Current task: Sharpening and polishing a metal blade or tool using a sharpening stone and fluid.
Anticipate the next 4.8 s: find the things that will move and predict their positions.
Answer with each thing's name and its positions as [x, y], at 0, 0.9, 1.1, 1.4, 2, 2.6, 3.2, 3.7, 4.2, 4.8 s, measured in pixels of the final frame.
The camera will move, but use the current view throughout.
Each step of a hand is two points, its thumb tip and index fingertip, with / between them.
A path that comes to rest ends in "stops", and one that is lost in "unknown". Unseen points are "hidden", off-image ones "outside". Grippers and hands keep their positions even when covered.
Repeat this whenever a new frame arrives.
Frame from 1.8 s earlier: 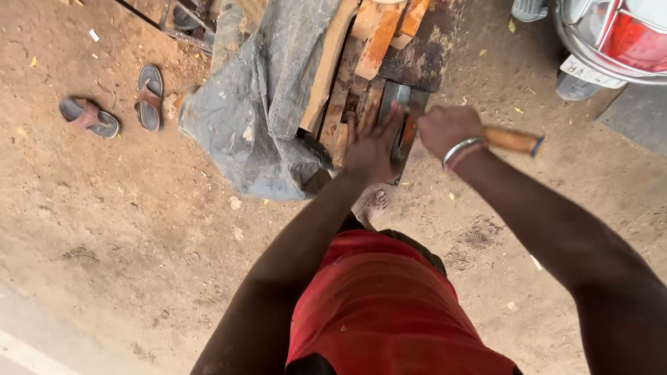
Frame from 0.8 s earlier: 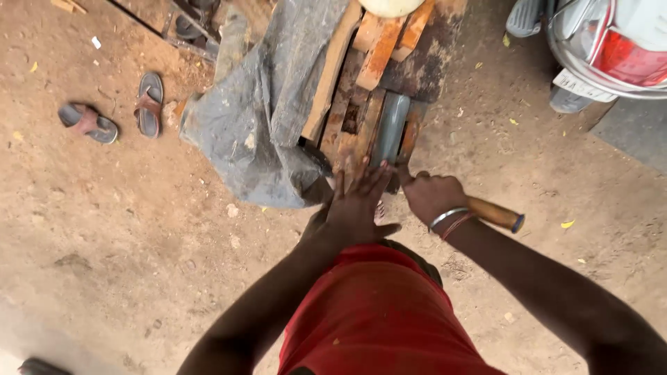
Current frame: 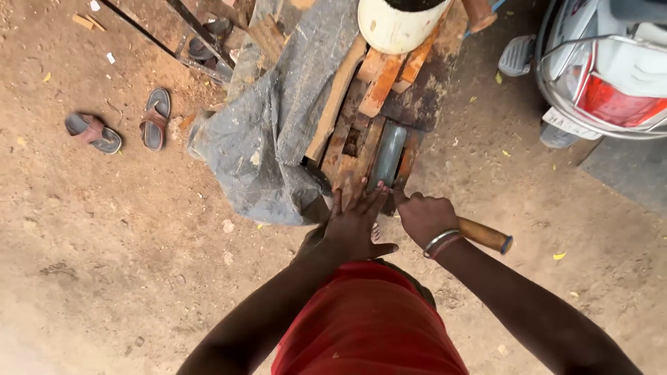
wooden-handled chisel: [448, 221] [444, 217] [456, 222] [454, 207] [450, 182] [458, 181] [458, 181] [453, 202] [465, 171] [457, 205]
right hand: [409, 199]/[406, 179] [406, 197]/[405, 181] [414, 198]/[412, 182] [415, 186]/[412, 174] [408, 176]/[401, 159] [417, 177]/[423, 167] [413, 176]/[417, 157] [409, 187]/[410, 163] [417, 172]/[425, 160] [410, 185]/[414, 162]

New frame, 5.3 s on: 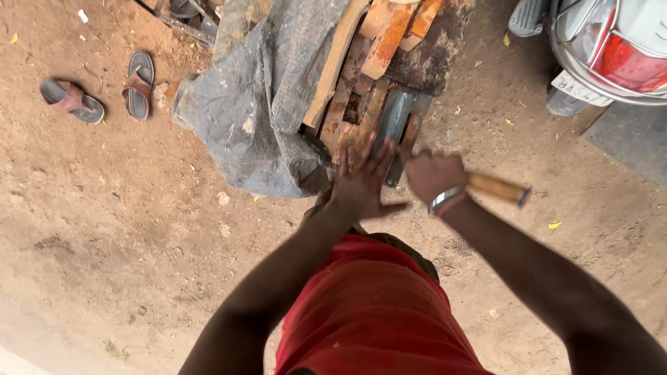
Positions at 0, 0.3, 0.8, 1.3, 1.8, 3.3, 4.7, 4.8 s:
wooden-handled chisel: [461, 174] [463, 183] [461, 166] [469, 130] [466, 150] [465, 140] [454, 155] [463, 146]
left hand: [409, 203]/[393, 137] [407, 210]/[392, 142] [406, 202]/[392, 135] [406, 175]/[395, 109] [404, 194]/[391, 126] [403, 183]/[395, 116] [390, 191]/[386, 129] [392, 179]/[391, 117]
right hand: [416, 159]/[417, 135] [411, 160]/[412, 134] [415, 158]/[417, 139] [418, 131]/[430, 131] [419, 151]/[431, 149] [416, 141]/[421, 130] [409, 159]/[417, 149] [413, 143]/[419, 145]

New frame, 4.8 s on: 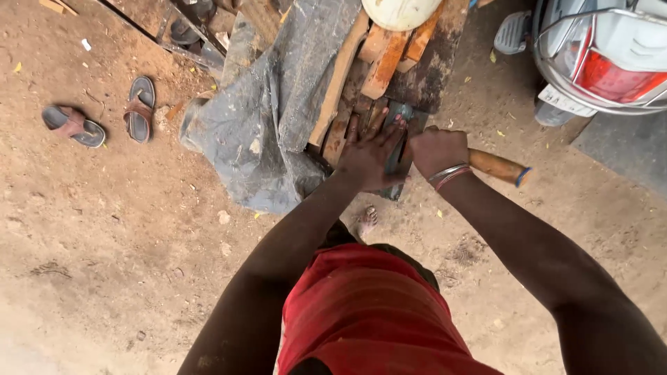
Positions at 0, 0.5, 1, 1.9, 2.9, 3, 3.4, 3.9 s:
wooden-handled chisel: [465, 154] [460, 174] [456, 183] [464, 144] [453, 186] [461, 146] [468, 195] [474, 256]
left hand: [399, 187]/[396, 127] [405, 206]/[396, 144] [402, 207]/[393, 143] [403, 189]/[396, 121] [399, 215]/[390, 147] [404, 192]/[395, 124] [387, 174]/[383, 145] [398, 207]/[411, 202]
right hand: [417, 152]/[422, 154] [412, 159]/[415, 133] [418, 165]/[420, 153] [419, 158]/[427, 153] [407, 167]/[411, 153] [409, 150]/[420, 146] [413, 173]/[418, 156] [430, 233]/[434, 214]

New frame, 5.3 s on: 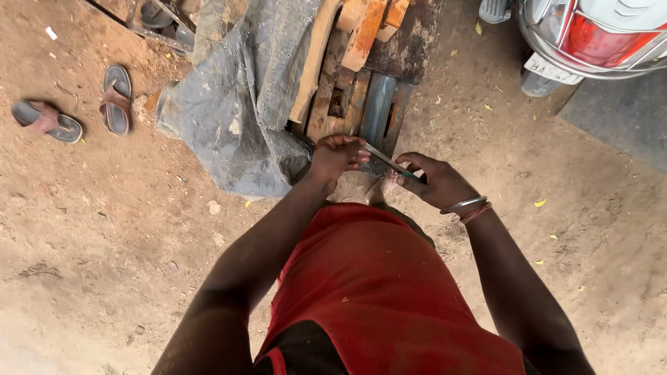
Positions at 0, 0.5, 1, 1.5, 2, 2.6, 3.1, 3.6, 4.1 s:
wooden-handled chisel: [419, 181] [438, 151] [438, 143] [448, 136] [435, 170] [441, 128] [447, 142] [447, 144] [424, 125]
left hand: [362, 148]/[364, 147] [364, 147]/[368, 147] [375, 178]/[365, 133] [398, 193]/[385, 142] [392, 206]/[389, 142] [392, 181]/[369, 151] [392, 179]/[384, 131] [389, 193]/[377, 139] [392, 178]/[367, 134]
right hand: [400, 187]/[399, 165] [380, 154]/[375, 146] [378, 138]/[377, 133] [385, 129]/[388, 125] [380, 142]/[383, 139] [376, 118]/[390, 115] [381, 125]/[385, 121] [386, 130]/[386, 126] [398, 115]/[404, 108]

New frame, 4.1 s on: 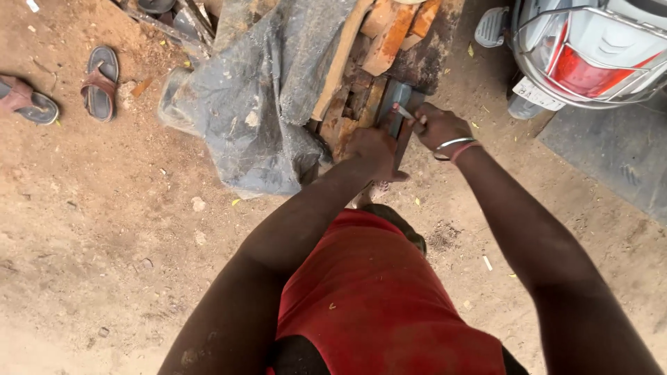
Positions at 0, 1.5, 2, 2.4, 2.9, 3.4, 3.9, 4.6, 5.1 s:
wooden-handled chisel: [438, 133] [454, 155] [471, 120] [466, 120] [460, 140] [454, 160] [446, 161] [447, 202] [434, 223]
left hand: [406, 183]/[381, 137] [401, 194]/[390, 176] [408, 160]/[398, 131] [394, 163]/[388, 127] [385, 184]/[380, 146] [391, 179]/[383, 137] [381, 188]/[378, 147] [380, 173]/[356, 126] [362, 146]/[369, 147]
right hand: [411, 122]/[416, 116] [403, 151]/[413, 146] [415, 123]/[425, 119] [410, 122]/[407, 110] [411, 126]/[409, 119] [405, 141]/[402, 127] [407, 143]/[395, 125] [427, 185]/[427, 178] [442, 189]/[434, 186]

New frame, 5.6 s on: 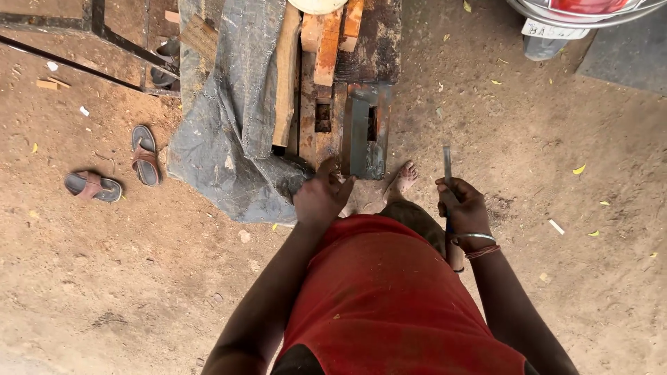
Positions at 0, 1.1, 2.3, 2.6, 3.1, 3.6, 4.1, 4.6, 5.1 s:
wooden-handled chisel: [450, 210] [427, 195] [412, 150] [413, 169] [421, 155] [421, 138] [421, 152] [416, 145] [418, 141]
left hand: [352, 176]/[338, 160] [391, 142]/[365, 92] [363, 172]/[348, 131] [371, 188]/[358, 145] [374, 175]/[360, 133] [367, 163]/[363, 132] [371, 182]/[362, 142] [381, 187]/[357, 129] [381, 174]/[357, 120]
right hand: [438, 188]/[435, 186] [413, 192]/[416, 181] [380, 146]/[379, 136] [381, 154]/[379, 148] [384, 143]/[382, 141] [380, 134]/[385, 130] [383, 146]/[386, 142] [378, 133]/[381, 130] [377, 128]/[379, 119]

